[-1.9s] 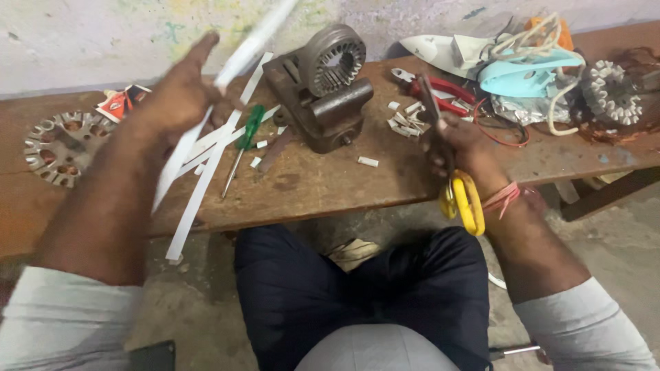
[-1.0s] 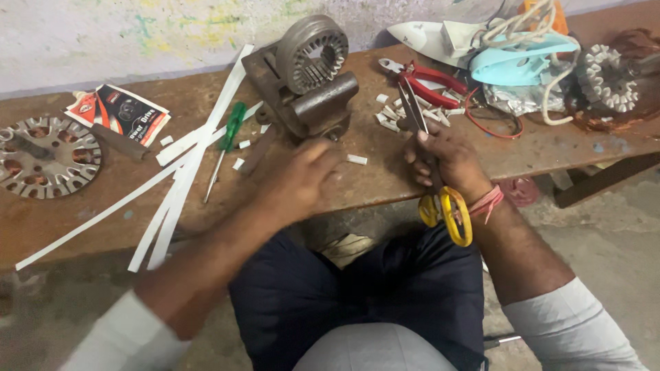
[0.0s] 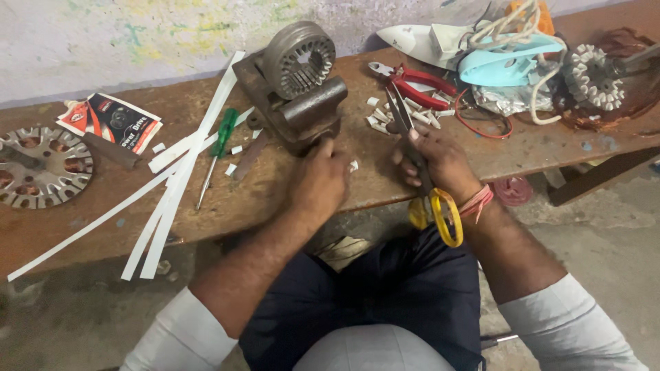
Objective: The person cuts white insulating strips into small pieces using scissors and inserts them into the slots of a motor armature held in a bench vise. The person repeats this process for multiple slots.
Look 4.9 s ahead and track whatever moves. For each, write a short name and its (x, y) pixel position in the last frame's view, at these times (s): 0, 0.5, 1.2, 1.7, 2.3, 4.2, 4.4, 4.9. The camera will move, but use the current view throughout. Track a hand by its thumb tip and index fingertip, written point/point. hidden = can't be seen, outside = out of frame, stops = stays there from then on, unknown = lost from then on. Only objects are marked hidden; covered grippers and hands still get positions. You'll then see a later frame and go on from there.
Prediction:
yellow-handled scissors: (421, 168) (462, 147) (435, 148) (435, 149) (441, 156) (443, 149) stops
small folded white insulation piece: (353, 166) (351, 164) (348, 159) (348, 158) (348, 159) (354, 159) (343, 169) (327, 183)
left hand: (345, 171)/(343, 166) (355, 187)/(352, 169) (357, 193)/(355, 168) (358, 195)/(354, 167) (348, 187)/(341, 165) (352, 187)/(348, 168) (340, 208)/(339, 182) (317, 188)/(316, 175)
right hand: (409, 130)/(393, 139) (412, 155)/(395, 134) (383, 158)/(392, 154) (386, 149)/(393, 143) (400, 183)/(371, 152) unknown

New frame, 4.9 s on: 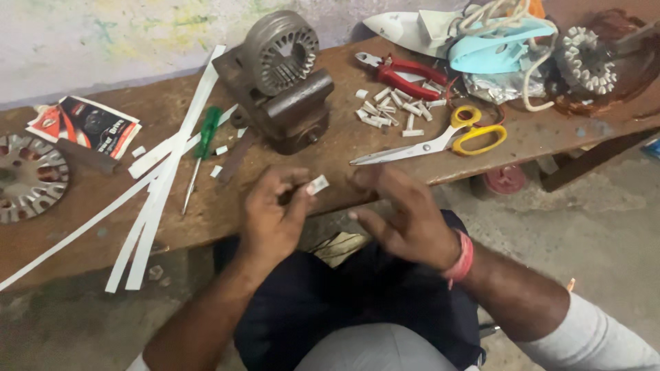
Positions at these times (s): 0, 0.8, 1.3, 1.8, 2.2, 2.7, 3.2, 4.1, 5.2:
yellow-handled scissors: (435, 145) (435, 145) (436, 146) (433, 146) (436, 121) (421, 149) (423, 152) (432, 169) (436, 167)
small folded white insulation piece: (317, 185) (327, 188) (329, 179) (331, 171) (329, 162) stops
left hand: (307, 191)/(305, 177) (323, 192)/(319, 185) (334, 174)/(332, 162) (330, 198)/(333, 177) (358, 203)/(336, 161) (355, 215)/(336, 165) (351, 213)/(335, 165) (355, 214)/(332, 158) (349, 212)/(332, 151)
right hand: (354, 216)/(353, 183) (351, 198)/(355, 185) (398, 168)/(389, 157) (392, 162)/(383, 148) (390, 132)/(373, 112) (364, 161)/(369, 152) (365, 162)/(372, 153) (373, 185)/(350, 154) (382, 190)/(352, 162)

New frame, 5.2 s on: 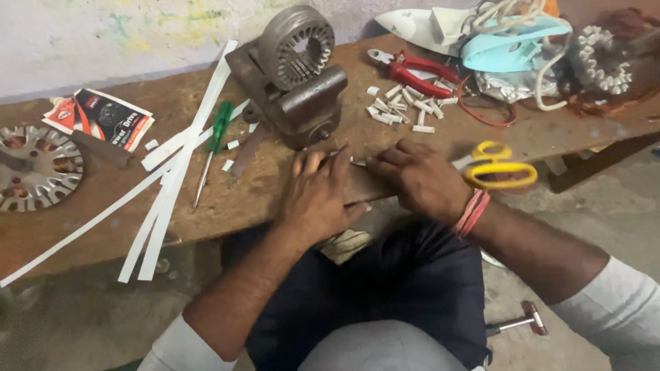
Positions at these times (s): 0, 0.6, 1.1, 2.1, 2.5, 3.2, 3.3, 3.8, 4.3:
yellow-handled scissors: (452, 165) (442, 141) stops
small folded white insulation piece: (342, 156) (343, 193) (344, 196) (342, 149) (345, 143) (330, 78) (332, 72) (331, 48) (327, 50)
left hand: (363, 208)/(347, 146) (340, 215)/(344, 200) (334, 198)/(342, 186) (336, 153)/(337, 144) (322, 147)/(327, 134) (293, 48)/(316, 28) (294, 48)/(320, 33) (294, 53)/(314, 36) (295, 44)/(309, 35)
right hand: (397, 187)/(368, 158) (385, 161)/(374, 147) (379, 164)/(372, 139) (356, 165)/(347, 145) (358, 154)/(352, 138) (332, 89)/(342, 77) (335, 83)/(345, 73) (339, 58)/(336, 45) (334, 54)/(329, 43)

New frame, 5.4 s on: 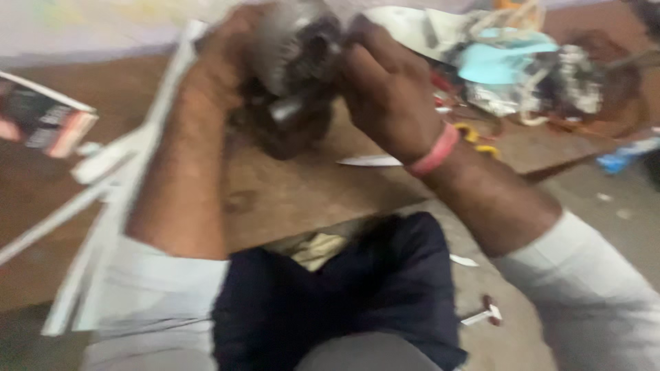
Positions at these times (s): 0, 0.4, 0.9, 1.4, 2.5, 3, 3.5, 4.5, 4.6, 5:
left hand: (294, 47)/(311, 32) (291, 46)/(304, 33) (292, 49)/(302, 35) (293, 54)/(304, 35) (287, 51)/(301, 32) (283, 42)/(295, 29) (284, 17)/(292, 19) (307, 36)/(309, 40) (304, 34)/(306, 37) (299, 31)/(299, 35)
right hand: (350, 70)/(350, 68) (349, 60)/(362, 52) (345, 49)/(362, 48) (349, 82)/(356, 53) (355, 98)/(341, 53) (352, 105)/(350, 52) (352, 102)/(352, 52) (353, 104)/(353, 53) (354, 105)/(355, 55) (358, 105)/(360, 52)

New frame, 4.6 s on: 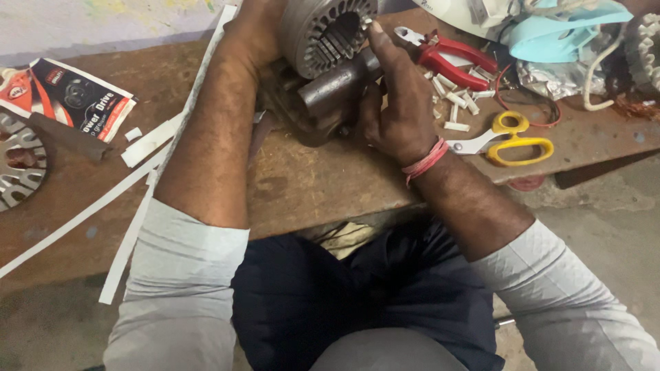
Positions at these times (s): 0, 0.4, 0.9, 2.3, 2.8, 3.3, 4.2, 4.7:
small folded white insulation piece: (366, 22) (369, 20) (369, 17) hidden hidden hidden (397, 144) (387, 142)
left hand: (332, 11)/(334, 15) (326, 8)/(327, 13) (320, 5)/(319, 12) unknown
right hand: (381, 86)/(381, 29) (385, 85)/(386, 26) (381, 83)/(382, 25) (416, 123)/(414, 106) (418, 123)/(417, 100) (416, 134)/(409, 121) (404, 149)/(405, 147) (395, 152)/(402, 147)

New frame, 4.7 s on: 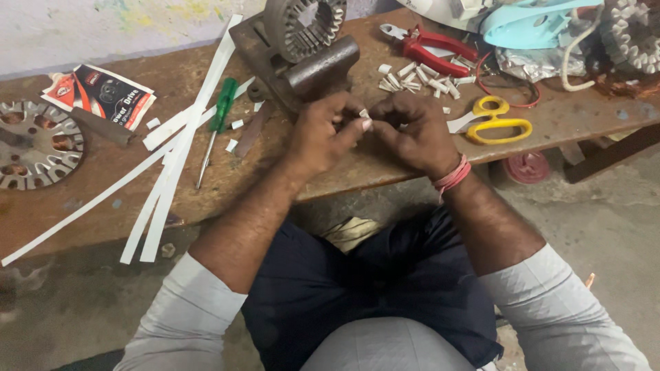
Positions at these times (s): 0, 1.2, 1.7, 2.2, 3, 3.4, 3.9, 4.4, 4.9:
small folded white insulation piece: (365, 117) (366, 116) (370, 122) (371, 122) (367, 121) (356, 142) hidden hidden hidden
left hand: (367, 123)/(365, 116) (368, 122)/(367, 120) (367, 123)/(370, 121) (363, 117)/(366, 107) (363, 121)/(368, 107) (352, 131)/(347, 126) (355, 136)/(333, 130) (346, 156)/(354, 139) (346, 167)/(357, 140)
right hand: (372, 126)/(378, 121) (377, 129)/(383, 124) (383, 129)/(386, 126) (382, 135)/(384, 126) (381, 128)/(381, 120) (392, 125)/(394, 119) (378, 161)/(364, 143) (379, 163)/(364, 146) (393, 137)/(384, 123)

